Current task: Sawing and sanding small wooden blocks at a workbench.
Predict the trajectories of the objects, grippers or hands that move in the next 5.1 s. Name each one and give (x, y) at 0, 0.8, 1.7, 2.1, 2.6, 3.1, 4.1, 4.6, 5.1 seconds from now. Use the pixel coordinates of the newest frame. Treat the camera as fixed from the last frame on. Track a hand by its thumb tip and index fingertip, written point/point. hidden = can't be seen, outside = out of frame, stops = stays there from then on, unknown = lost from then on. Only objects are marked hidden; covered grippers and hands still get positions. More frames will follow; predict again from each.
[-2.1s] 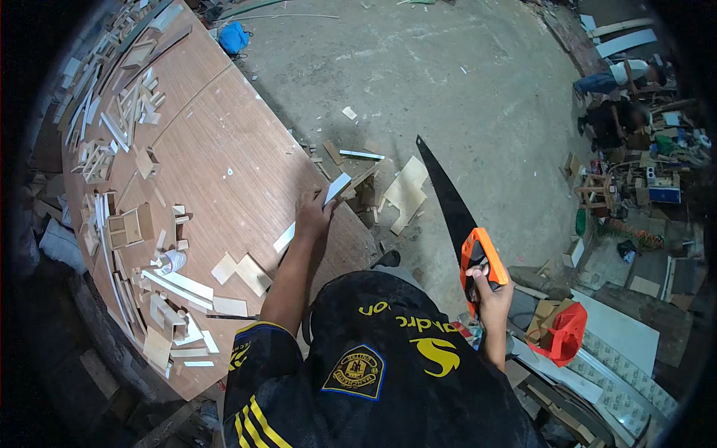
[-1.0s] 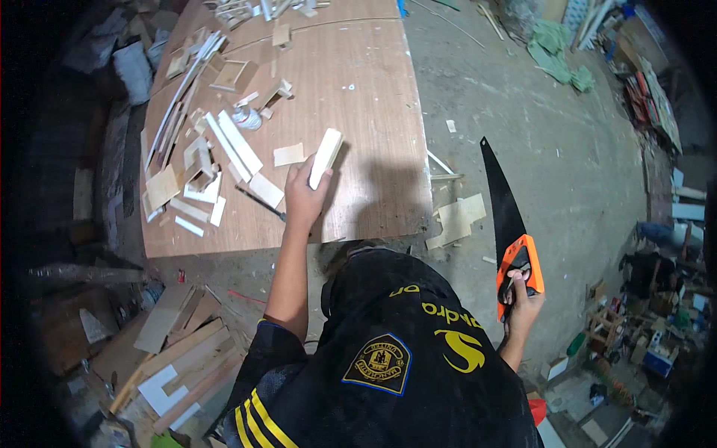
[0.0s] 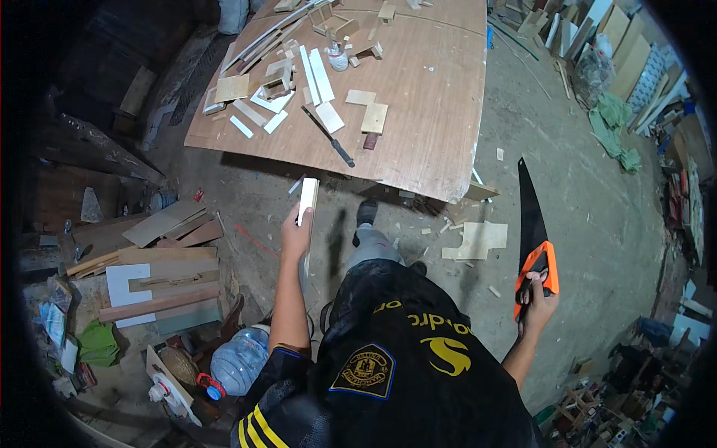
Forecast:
hand saw with orange handle: (533, 237) (473, 136) (471, 130) (470, 131) (498, 140) (542, 201) (508, 180) (498, 163) (487, 144)
wide white-faced wood strip: (307, 215) (280, 133) stops
long narrow wood strip: (309, 75) (309, 75) (314, 74) (303, 82) (352, 92) (380, 100) (349, 107) (342, 104) (340, 100)
left hand: (309, 208)/(302, 201) (302, 136)/(296, 120) (322, 108)/(311, 111) (305, 112)/(306, 114) (339, 126)/(345, 127) (374, 125)/(369, 112) (357, 121)/(362, 110) (354, 125)/(360, 117) (355, 124)/(359, 119)
right hand: (535, 275)/(538, 279) (479, 185)/(481, 191) (471, 174)/(469, 178) (474, 171)/(472, 177) (506, 184)/(506, 191) (539, 241)/(540, 246) (505, 224)/(506, 229) (500, 211)/(502, 214) (496, 187)/(496, 191)

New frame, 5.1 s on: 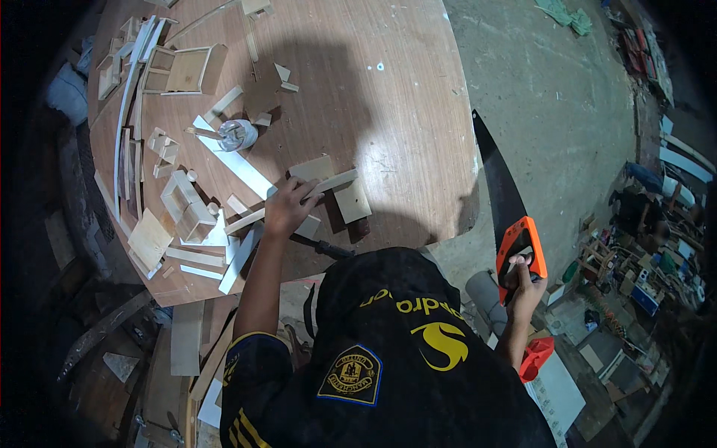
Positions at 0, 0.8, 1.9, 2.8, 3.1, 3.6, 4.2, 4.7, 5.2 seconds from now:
hand saw with orange handle: (509, 208) (503, 198) (437, 125) (402, 124) stops
long narrow wood strip: (291, 202) (292, 201) (299, 220) (284, 269) (297, 267) (484, 295) (536, 307) (530, 314) (529, 311)
rectangular plywood piece: (352, 199) (352, 199) (352, 199) (345, 187) (368, 209) (546, 309) (575, 316) stops
left hand: (319, 197)/(316, 182) (324, 199)/(322, 185) (298, 205)/(311, 212) (283, 272)/(285, 260) (303, 272)/(304, 261) (497, 300)/(498, 272) (545, 310)/(542, 291) (538, 318)/(537, 295) (538, 315)/(538, 291)
right hand: (523, 258)/(523, 262) (520, 249)/(522, 251) (439, 204)/(441, 197) (345, 200)/(350, 166) (377, 205)/(366, 189) (528, 291)/(528, 268) (558, 299)/(558, 283) stops

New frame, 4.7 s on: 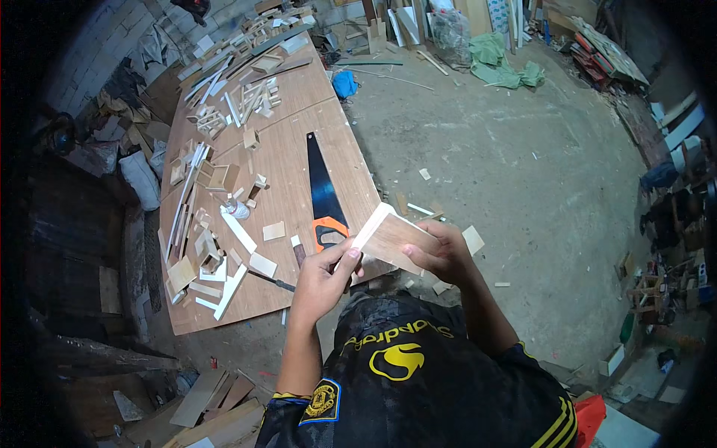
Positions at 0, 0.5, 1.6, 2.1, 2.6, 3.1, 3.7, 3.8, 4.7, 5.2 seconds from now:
long narrow wood strip: (352, 252) (354, 252) (355, 259) (323, 274) (276, 305) (243, 283) (274, 274) (275, 271) (258, 281) (259, 276)
rectangular plywood piece: (403, 243) (406, 242) (405, 249) (393, 241) (328, 251) hidden hidden hidden (298, 245) (298, 245)
left hand: (356, 250)/(365, 240) (359, 250)/(366, 237) (360, 256)/(369, 243) (334, 263)/(340, 263) (280, 293)/(285, 291) (252, 274)/(266, 281) (279, 265)/(293, 273) (281, 268)/(293, 265) (269, 272)/(265, 262) (276, 261)/(272, 251)
right hand: (406, 253)/(407, 242) (409, 251)/(409, 239) (410, 255)/(411, 243) (402, 245)/(398, 241) (330, 249)/(337, 248) (261, 271)/(253, 254) (290, 273)/(283, 258) (292, 271)/(286, 257) (332, 247)/(334, 232) (344, 246)/(345, 235)

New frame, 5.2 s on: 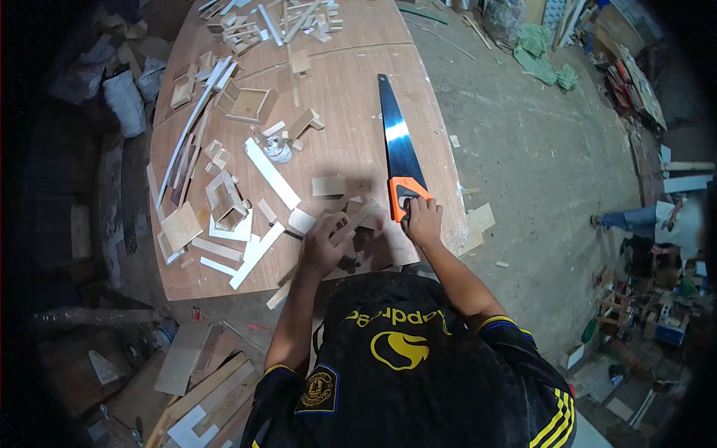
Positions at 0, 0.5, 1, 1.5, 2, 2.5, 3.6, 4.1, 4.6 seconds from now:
hand saw with orange handle: (401, 155) (479, 171) (485, 162) (475, 164) (467, 163) (468, 171) (508, 188) (506, 165) (490, 156)
long narrow wood strip: (325, 251) (393, 196) (412, 177) (409, 182) (404, 186) (406, 185) (409, 179) stops
left hand: (351, 233)/(345, 219) (419, 190)/(422, 178) (443, 178)/(446, 167) (436, 183)/(440, 173) (429, 182)/(434, 172) (434, 182)/(436, 170) (436, 177)/(440, 170) stops
right hand: (407, 216)/(411, 204) (490, 222)/(493, 219) (499, 206)/(503, 202) (487, 206)/(490, 200) (482, 204)/(484, 198) (476, 212)/(480, 204) (522, 251)/(523, 245) (522, 231)/(523, 223) (509, 209)/(510, 202)

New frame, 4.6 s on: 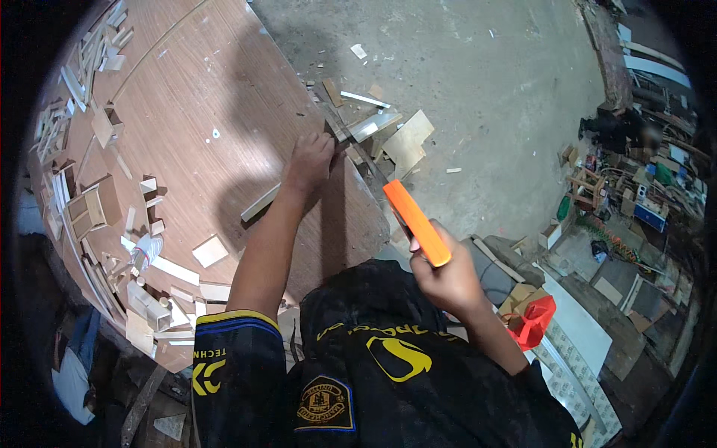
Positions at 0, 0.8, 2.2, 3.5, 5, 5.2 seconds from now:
hand saw with orange handle: (383, 181) (379, 174) (435, 210) (424, 210) (471, 196) (476, 206)
left hand: (332, 152)/(331, 147) (333, 152)/(332, 144) (336, 152)/(331, 142) (332, 148)/(332, 138) (338, 151)/(331, 137) (329, 148)/(322, 135)
right hand: (429, 261)/(430, 246) (422, 251)/(422, 231) (489, 288)/(489, 272) (463, 280)/(464, 259) (482, 243)/(486, 236) (489, 247)/(490, 243)

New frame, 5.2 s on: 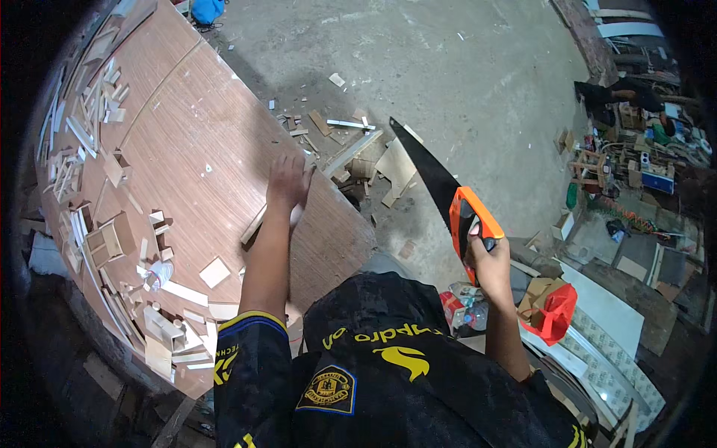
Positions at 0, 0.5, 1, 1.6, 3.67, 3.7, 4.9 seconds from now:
hand saw with orange handle: (448, 196) (447, 199) (458, 243) (482, 212) (446, 118) (443, 117) (475, 128)
left hand: (310, 170)/(302, 159) (306, 225)/(299, 216) (328, 294)/(325, 288) (364, 347)/(366, 345) (373, 133)/(366, 132) (372, 134)/(365, 133) (416, 169)/(421, 166)
right hand: (469, 234)/(470, 230) (464, 220)/(465, 216) (466, 240)/(466, 242) (498, 215)/(496, 215) (459, 119)/(460, 119) (459, 119)/(460, 119) (470, 122)/(472, 125)

